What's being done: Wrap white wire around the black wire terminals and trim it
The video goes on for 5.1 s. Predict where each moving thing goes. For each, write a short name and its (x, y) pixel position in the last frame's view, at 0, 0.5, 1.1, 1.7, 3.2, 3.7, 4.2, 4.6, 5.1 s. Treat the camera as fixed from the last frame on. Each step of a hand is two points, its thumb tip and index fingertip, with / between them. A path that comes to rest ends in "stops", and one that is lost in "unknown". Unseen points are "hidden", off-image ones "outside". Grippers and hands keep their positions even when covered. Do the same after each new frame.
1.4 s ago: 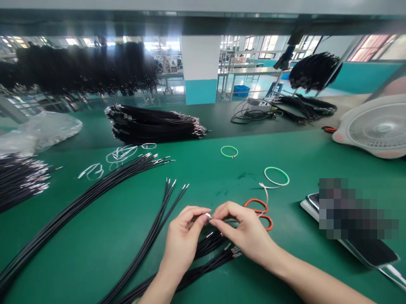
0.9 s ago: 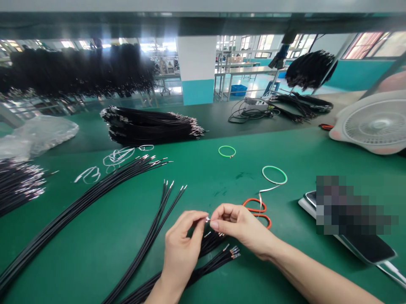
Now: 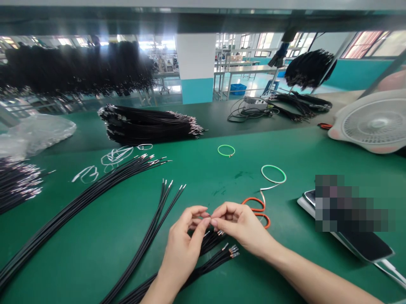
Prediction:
white flat wire: (263, 198) (261, 199) (264, 198) (264, 192) (257, 203) stops
black wire with metal terminal: (159, 226) (159, 226) (159, 226) (174, 204) (201, 220) (202, 221) (200, 227) stops
left hand: (206, 218)/(205, 211) (205, 215)/(208, 217) (183, 210)/(179, 205) (172, 207)/(173, 208) (203, 220)/(205, 210) (204, 224)/(208, 215) (205, 225)/(213, 212) stops
right hand: (210, 221)/(213, 220) (211, 224)/(212, 220) (212, 213)/(213, 214) (212, 205)/(214, 207) (214, 212)/(214, 216) (214, 210)/(213, 216) stops

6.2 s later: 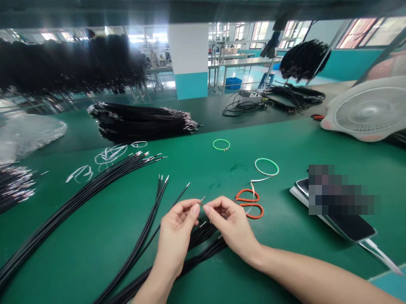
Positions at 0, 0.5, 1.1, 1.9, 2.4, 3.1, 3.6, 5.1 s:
white flat wire: (254, 194) (256, 194) (255, 194) (221, 202) (216, 213) (222, 194) (214, 203) (239, 224)
orange-handled scissors: (246, 203) (246, 203) (246, 203) (246, 203) (246, 203) (246, 203) (246, 203) (254, 216)
black wire with metal terminal: (195, 208) (195, 210) (198, 210) (194, 229) (165, 244) (162, 253) (195, 224) (167, 263)
left hand: (199, 202)/(199, 201) (198, 204)/(199, 209) (200, 204)/(201, 216) (210, 220)/(212, 220) (210, 226)/(214, 224) (208, 223)/(212, 224) (212, 216)/(214, 213) (219, 218)/(220, 217)
right hand: (205, 206)/(206, 210) (204, 207)/(206, 213) (203, 210)/(205, 212) (216, 204)/(222, 218) (211, 213)/(222, 219) (213, 211)/(219, 220) (220, 204)/(220, 213) (250, 208)/(231, 195)

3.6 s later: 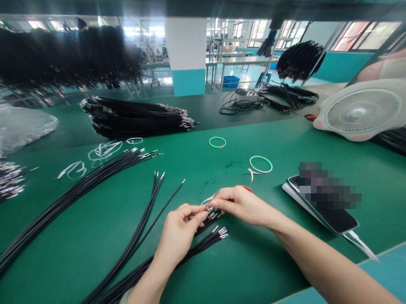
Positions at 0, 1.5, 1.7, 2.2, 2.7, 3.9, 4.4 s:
white flat wire: (209, 199) (233, 220) (228, 196) (226, 185) (218, 196) (219, 198) (220, 199)
orange-handled scissors: (247, 188) (247, 211) (268, 182) (269, 152) (236, 194) (243, 217) (241, 216)
black wire with metal terminal: (190, 220) (163, 258) (160, 257) (202, 207) (205, 209) (212, 218) (212, 219)
left hand: (208, 212)/(209, 209) (214, 214)/(216, 213) (211, 210)/(212, 209) (208, 205)/(210, 206) (210, 207)/(212, 208) (217, 219)/(217, 216) (218, 220)/(217, 219)
right hand: (215, 200)/(215, 208) (244, 204)/(227, 191) (270, 192)/(241, 177) (271, 154)/(247, 154) (225, 187)/(231, 180) (235, 231)/(240, 210) (232, 220)/(241, 211)

